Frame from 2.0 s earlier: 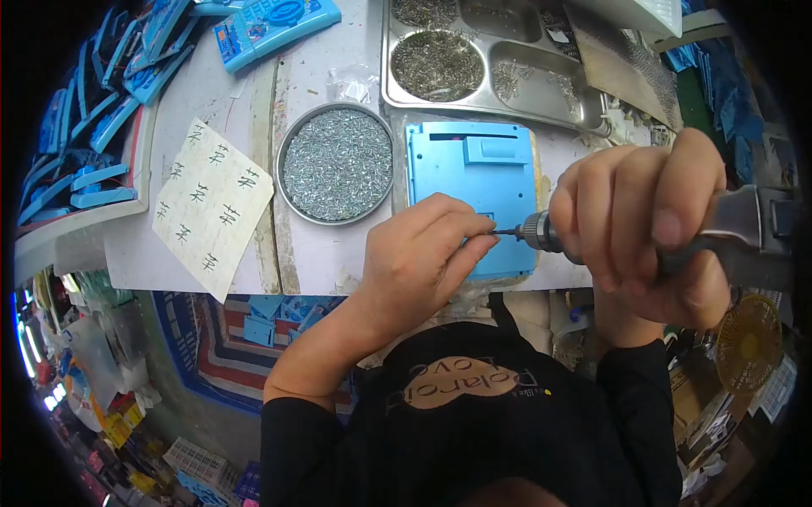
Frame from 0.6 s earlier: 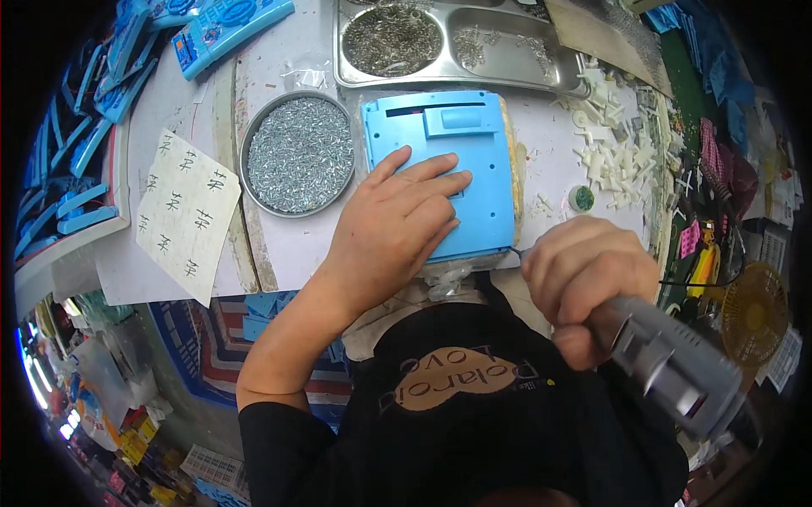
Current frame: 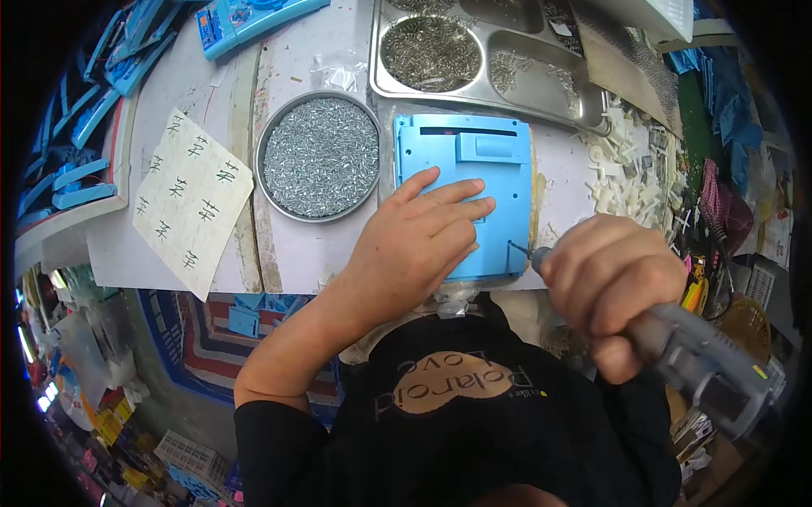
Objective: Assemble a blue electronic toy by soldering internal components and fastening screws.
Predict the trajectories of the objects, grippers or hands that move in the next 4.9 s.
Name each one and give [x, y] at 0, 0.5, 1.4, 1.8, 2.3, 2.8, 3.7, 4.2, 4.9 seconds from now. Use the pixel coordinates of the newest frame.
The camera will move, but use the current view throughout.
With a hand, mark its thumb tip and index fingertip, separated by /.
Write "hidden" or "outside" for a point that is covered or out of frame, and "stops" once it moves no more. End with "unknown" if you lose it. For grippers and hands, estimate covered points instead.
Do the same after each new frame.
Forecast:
grey electric screwdriver: [666, 336] [679, 270] [674, 210] [658, 97] [703, 220] [628, 86] [518, 6] [521, 3] [505, 17]
left hand: [471, 245]/[465, 240] [469, 246]/[469, 238] [465, 251]/[473, 237] [466, 254]/[476, 237] [467, 233]/[475, 221] [362, 198]/[358, 202] [453, 227]/[436, 232] [388, 185]/[379, 177] [406, 162]/[395, 168]
right hand: [577, 356]/[594, 322] [589, 283]/[609, 260] [610, 237]/[621, 224] [578, 95]/[590, 101] [708, 350]/[685, 276] [643, 115]/[582, 87] [409, 31]/[439, 54] [546, 11]/outside [586, 30]/[466, 18]

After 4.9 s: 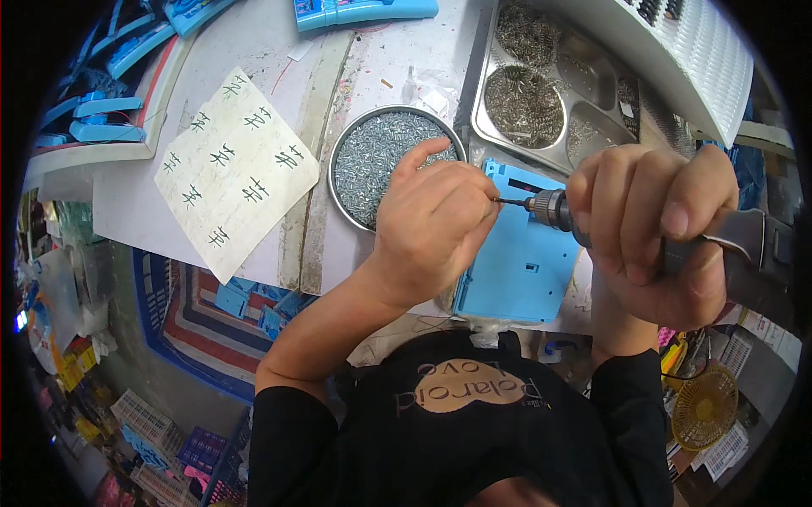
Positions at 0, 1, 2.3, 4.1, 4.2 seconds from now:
grey electric screwdriver: [698, 241] [608, 173] outside [519, 463] [524, 461]
left hand: [489, 206]/[487, 213] [503, 258]/[500, 251] [488, 285]/[487, 275] [420, 264]/[456, 235] [426, 261]/[462, 235]
right hand: [721, 275]/[680, 220] [489, 178]/[534, 168] [636, 442]/[625, 382] [458, 394]/[480, 384] [459, 393]/[479, 383]

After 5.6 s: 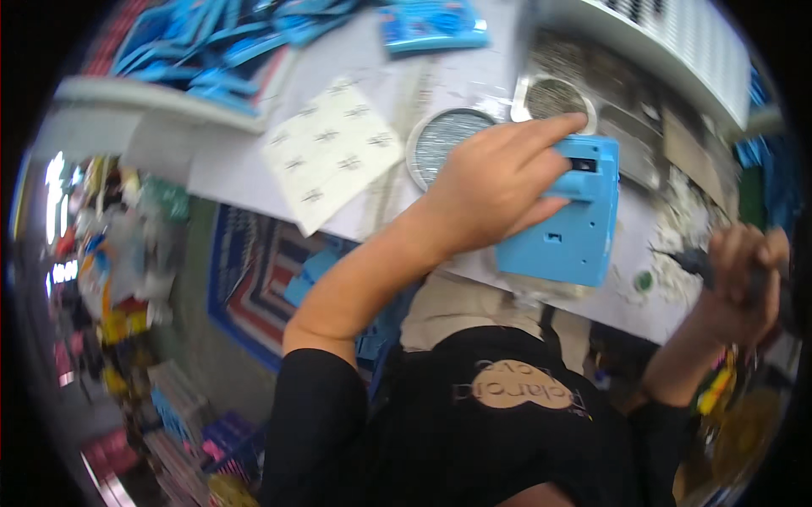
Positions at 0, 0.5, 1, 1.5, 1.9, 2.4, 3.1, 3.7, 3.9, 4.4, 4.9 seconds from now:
grey electric screwdriver: [742, 273] [750, 194] [704, 111] stops
blue toy with back cover: [561, 210] [330, 308] [364, 293] hidden hidden hidden hidden hidden hidden hidden hidden
blue toy housing with circuit board: [434, 25] [434, 25] [423, 16] [564, 206] [557, 227] [547, 221] [550, 220] [550, 217] [539, 227] [547, 228] [548, 222]
small round black speaker: hidden hidden hidden hidden hidden hidden hidden hidden hidden [645, 3] [621, 222]
left hand: [539, 201]/[538, 165] [300, 310]/[289, 316] [381, 44]/[382, 23] [488, 98]/[499, 116] [537, 74]/[530, 63] [515, 291]/[528, 267] [483, 277]/[494, 266] [487, 290]/[489, 273] [485, 285]/[490, 270] [491, 285]/[499, 272] [492, 281]/[499, 265]
right hand: [765, 280]/[754, 255] [724, 182]/[716, 160] [722, 226]/[760, 198] [632, 144]/[575, 150] [598, 218]/[590, 181] [596, 239]/[595, 214] [536, 293]/[540, 263] [508, 281]/[514, 265] [602, 250]/[608, 232] [645, 7]/outside [650, 216]/[655, 194]

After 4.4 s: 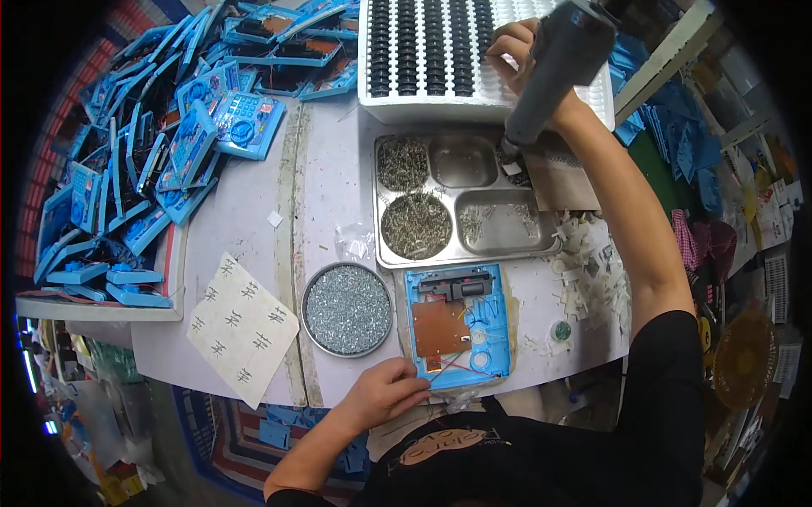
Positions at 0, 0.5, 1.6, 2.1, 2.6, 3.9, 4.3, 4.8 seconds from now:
small round black speaker: [490, 53] [515, 310] [483, 358] stops
white plastic plunger: hidden hidden hidden [606, 294] [597, 309] [522, 383] [521, 384] [561, 343]
left hand: [425, 396]/[426, 385] [423, 393]/[424, 380] [447, 352]/[450, 337] [485, 209]/[477, 206] [486, 200]/[479, 196] [487, 397]/[482, 392] [501, 378]/[498, 382] [486, 339]/[485, 334]
right hand: [493, 57]/[489, 43] [545, 286]/[543, 264] [585, 275]/[589, 268] [601, 307]/[613, 300] [585, 318]/[602, 311] [525, 394]/[523, 374] [526, 390]/[517, 371] [562, 355]/[558, 334]

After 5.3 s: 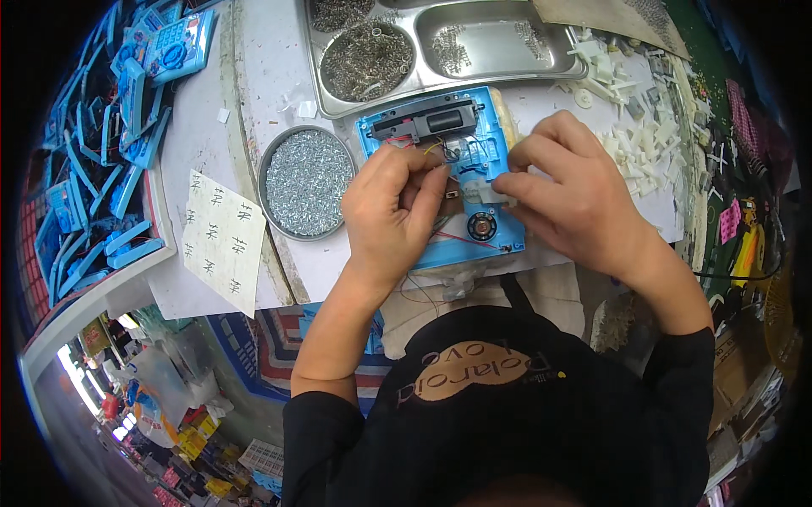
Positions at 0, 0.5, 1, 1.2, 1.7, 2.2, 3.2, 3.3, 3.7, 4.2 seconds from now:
grey plastic button: hidden hidden [635, 111] [650, 120] [645, 177] [673, 175] [596, 187] [601, 186] [584, 176] [614, 183]
left hand: [440, 169]/[435, 161] [443, 174]/[437, 167] [436, 181]/[428, 174] [496, 219]/[495, 187] [632, 167]/[620, 162] outside [526, 251]/[536, 236] [519, 252]/[527, 237] [496, 229]/[494, 215] [412, 176]/[412, 165]
right hand: [521, 202]/[510, 183] [500, 207]/[491, 181] [637, 116]/[645, 105] [644, 127]/[655, 114] [629, 196]/[643, 149] [662, 192]/[680, 157] [609, 196]/[597, 171] [614, 199]/[602, 170] [580, 200]/[571, 151] [612, 203]/[611, 154]

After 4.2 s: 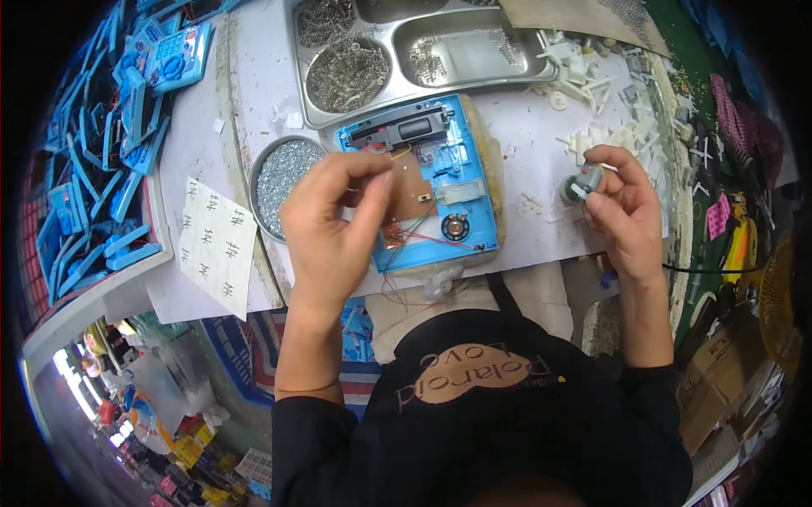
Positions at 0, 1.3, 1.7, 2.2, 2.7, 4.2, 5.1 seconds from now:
grey plastic button: [587, 180] [544, 219] [553, 222] [537, 254] [500, 261] [481, 260] [518, 227]
left hand: [386, 181]/[385, 171] [453, 213]/[471, 198] [467, 236]/[468, 229] [480, 276]/[481, 259] [471, 280]/[474, 274] [461, 272]/[457, 260] [436, 240]/[427, 223]
right hand: [585, 199]/[583, 152] [542, 245]/[537, 191] [549, 248]/[546, 190] [534, 285]/[536, 226] [504, 290]/[495, 229] [501, 276]/[484, 265] [517, 235]/[516, 217]

